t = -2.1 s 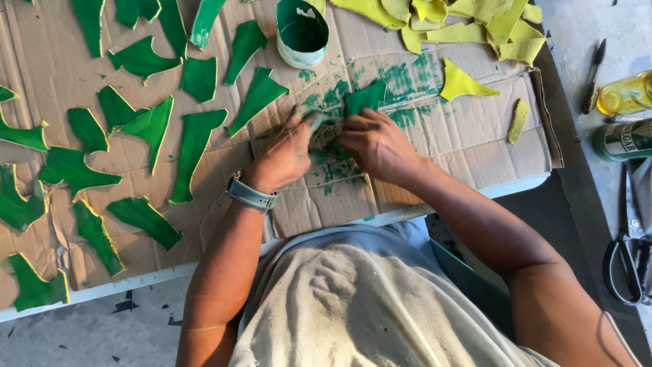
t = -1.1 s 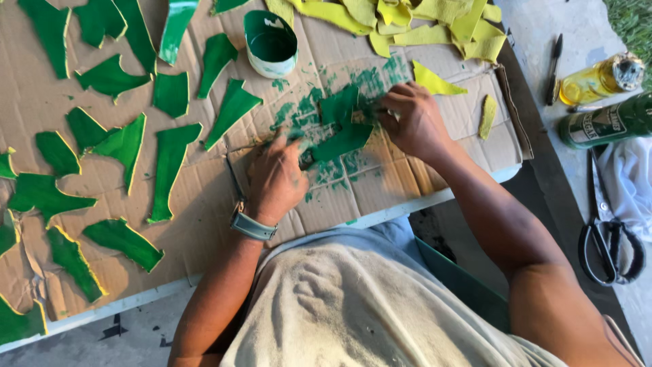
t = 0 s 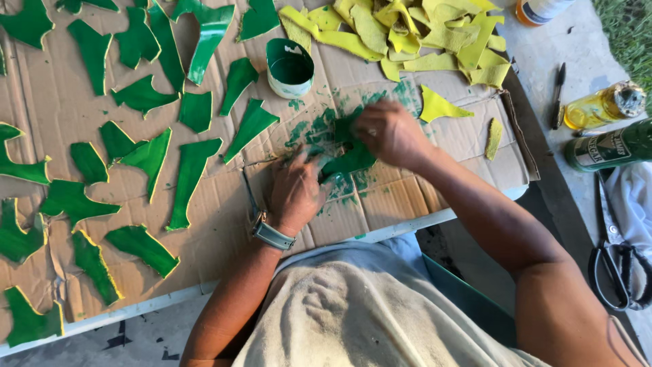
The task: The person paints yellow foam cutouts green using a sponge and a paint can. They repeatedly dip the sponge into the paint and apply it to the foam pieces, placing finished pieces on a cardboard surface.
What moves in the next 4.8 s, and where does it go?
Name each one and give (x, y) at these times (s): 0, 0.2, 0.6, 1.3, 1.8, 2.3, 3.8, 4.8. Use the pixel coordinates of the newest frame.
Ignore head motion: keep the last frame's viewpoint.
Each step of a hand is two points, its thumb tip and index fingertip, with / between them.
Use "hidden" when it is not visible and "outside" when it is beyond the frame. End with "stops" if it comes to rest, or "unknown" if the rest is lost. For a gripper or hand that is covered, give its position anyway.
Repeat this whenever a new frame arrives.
small paint-soaked sponge: (351, 126) (364, 131) (353, 154) (368, 130) (385, 123) (404, 97) (285, 59) (332, 161)
notched two-lobed green foam cutout: (349, 151) (353, 145) (347, 135) (351, 136) (351, 129) (205, 120) (42, 64) (42, 64)
small oblong green foam cutout: (89, 162) (89, 162) (89, 162) (89, 162) (89, 162) (89, 162) (87, 159) (320, 145)
left hand: (331, 180)/(325, 155) (325, 176)/(320, 153) (310, 173)/(308, 138) (311, 177)/(312, 147) (322, 167)/(323, 147) (207, 166)/(172, 139) (94, 163)/(74, 154) (286, 172)/(293, 156)
right hand: (359, 129)/(359, 124) (375, 131)/(373, 129) (358, 159)/(355, 151) (368, 141)/(368, 136) (389, 130)/(380, 124) (407, 107)/(413, 103) (296, 45)/(294, 48) (339, 171)/(332, 165)

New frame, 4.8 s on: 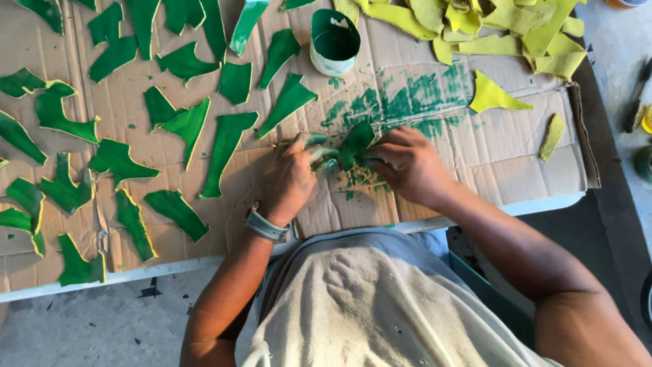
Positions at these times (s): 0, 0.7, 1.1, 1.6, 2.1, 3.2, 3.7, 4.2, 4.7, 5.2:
small paint-soaked sponge: (367, 160) (367, 117) (357, 142) (342, 150) (357, 138) (416, 93) (418, 80) (405, 72) (332, 46) (343, 37)
small oblong green foam cutout: (356, 143) (348, 146) (346, 145) (339, 152) (345, 146) (339, 143) (149, 82) (67, 66) stops
small jagged green foam cutout: (20, 83) (20, 83) (20, 83) (20, 83) (20, 83) (20, 83) (20, 83) (22, 96) (24, 108) outside
curved arch-shaped green foam cutout: (55, 114) (55, 114) (55, 114) (55, 114) (55, 114) (55, 114) (55, 114) (55, 114) (55, 114) (22, 117)
left hand: (318, 168)/(326, 152) (325, 173)/(321, 142) (327, 176)/(324, 153) (334, 175)/(317, 139) (315, 176)/(322, 154) (329, 171)/(316, 143) (161, 105)/(125, 109) outside (23, 129)/(12, 124) outside
right hand: (373, 171)/(366, 164) (361, 127)/(362, 127) (371, 141)/(371, 139) (354, 148)/(356, 147) (356, 159)/(356, 158) (419, 101)/(419, 91) (416, 85)/(419, 77) (405, 78)/(409, 73) (339, 47)/(340, 41) (355, 50)/(355, 46)

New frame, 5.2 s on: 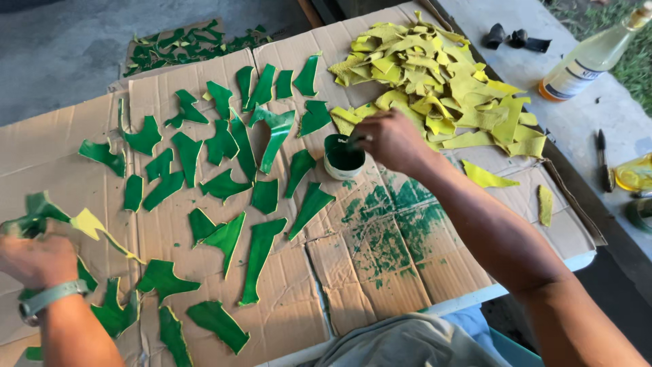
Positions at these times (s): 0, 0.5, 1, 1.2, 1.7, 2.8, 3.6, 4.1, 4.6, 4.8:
small paint-soaked sponge: (349, 144) (416, 160) (386, 201) (388, 208) (407, 254) hidden (437, 170) (428, 154) (418, 154) (403, 151)
small jagged green foam cutout: (43, 209) (385, 225) (382, 227) (380, 229) (386, 217) (382, 229) (315, 207) (94, 209) (104, 200) (104, 200)
curved arch-shaped green foam cutout: (94, 228) (207, 213) stops
left hand: (64, 227)/(62, 230) (374, 242)/(377, 227) (367, 261)/(375, 242) (366, 259)/(370, 239) (361, 253)/(363, 221) (367, 257)/(358, 222) (303, 225)/(301, 223) (91, 219)/(82, 217) (86, 228)/(79, 223) (183, 237)/(172, 225)
right hand: (360, 152)/(360, 149) (422, 163)/(418, 155) (385, 212)/(381, 208) (391, 227)/(389, 223) (411, 258)/(404, 252) (393, 213)/(392, 210) (439, 175)/(441, 172) (430, 161)/(429, 155) (419, 160)/(422, 153) (407, 157)/(411, 152)

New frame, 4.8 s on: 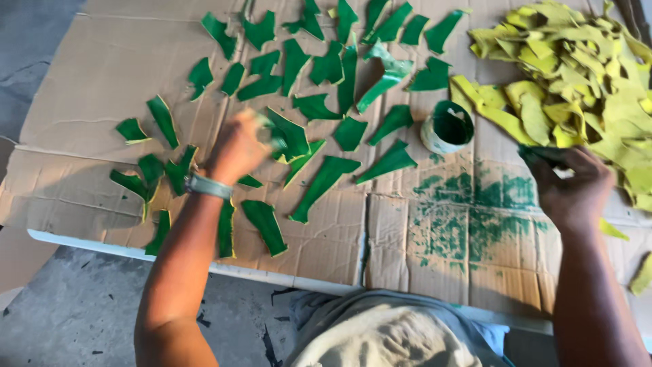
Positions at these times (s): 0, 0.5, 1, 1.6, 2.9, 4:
small paint-soaked sponge: (535, 155) (555, 169) (581, 175) (482, 193) (487, 246) hidden
curved arch-shaped green foam cutout: (289, 136) (286, 126) (476, 222) (476, 233) (474, 219) (480, 214)
left hand: (267, 145)/(261, 129) (273, 145)/(276, 132) (441, 246)/(453, 228) (434, 241)/(453, 238) (427, 228)/(440, 213) (425, 222)/(442, 200)
right hand: (537, 163)/(544, 160) (552, 172)/(557, 166) (581, 186)/(588, 182) (485, 199)/(488, 193) (491, 257)/(490, 248) (484, 251)/(487, 244)

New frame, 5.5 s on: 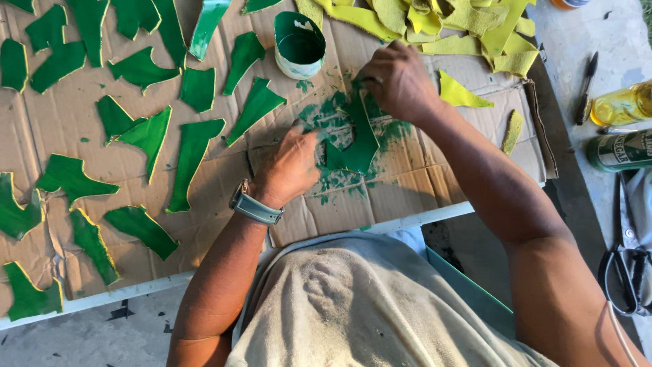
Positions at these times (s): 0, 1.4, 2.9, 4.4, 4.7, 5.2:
small paint-soaked sponge: (361, 83) (443, 38) (288, 37) hidden hidden (366, 82)
curved arch-shaped green foam cutout: (361, 139) (220, 104) outside stops
narrow tapered green foam cutout: outside outside outside (349, 136) (354, 130) (351, 135)
left hand: (313, 165)/(317, 133) (228, 157)/(204, 148) outside (320, 176)/(322, 132) (326, 177)/(319, 128) (320, 173)/(318, 128)
right hand: (368, 86)/(364, 84) (443, 58)/(443, 56) (299, 35)/(293, 38) (356, 144)/(354, 138) (363, 152)/(360, 148) (366, 88)/(364, 85)

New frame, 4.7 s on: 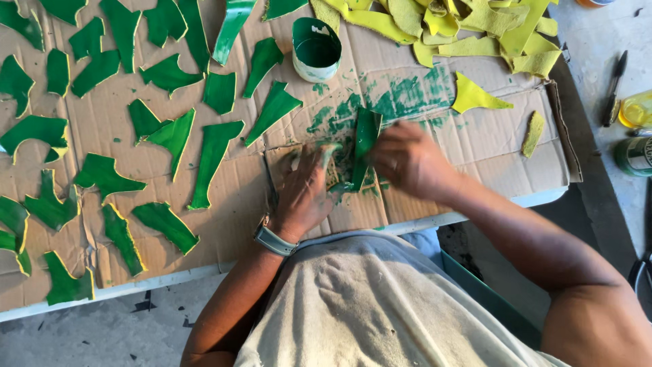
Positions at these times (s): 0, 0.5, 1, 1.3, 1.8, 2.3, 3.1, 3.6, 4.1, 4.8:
small paint-soaked sponge: hidden (376, 98) (380, 110) (364, 183) (454, 86) (420, 105) (400, 85) (401, 85) (399, 88) (405, 85)
narrow tapered green foam cutout: (365, 145) (361, 151) (361, 151) (363, 146) (363, 144) (365, 149) (79, 148) (77, 131) (77, 128) hidden
pointed triangular green foam cutout: (173, 136) (173, 136) (173, 136) (173, 136) (173, 136) (173, 136) (173, 136) (173, 136) (173, 136) (115, 144)
left hand: (337, 192)/(329, 144) (331, 189)/(328, 144) (331, 189)/(328, 143) (329, 187)/(328, 143) (334, 195)/(323, 156) (342, 189)/(339, 177) (114, 169)/(80, 173) (109, 152)/(94, 158) (150, 123)/(132, 122) (94, 108)/(70, 89)
right hand: (373, 167)/(371, 163) (376, 103)/(374, 100) (383, 115)/(382, 110) (373, 187)/(370, 182) (455, 93)/(452, 83) (422, 112)/(422, 104) (403, 94)/(403, 88) (405, 96)/(406, 89) (402, 93)/(403, 87) (406, 91)/(408, 84)

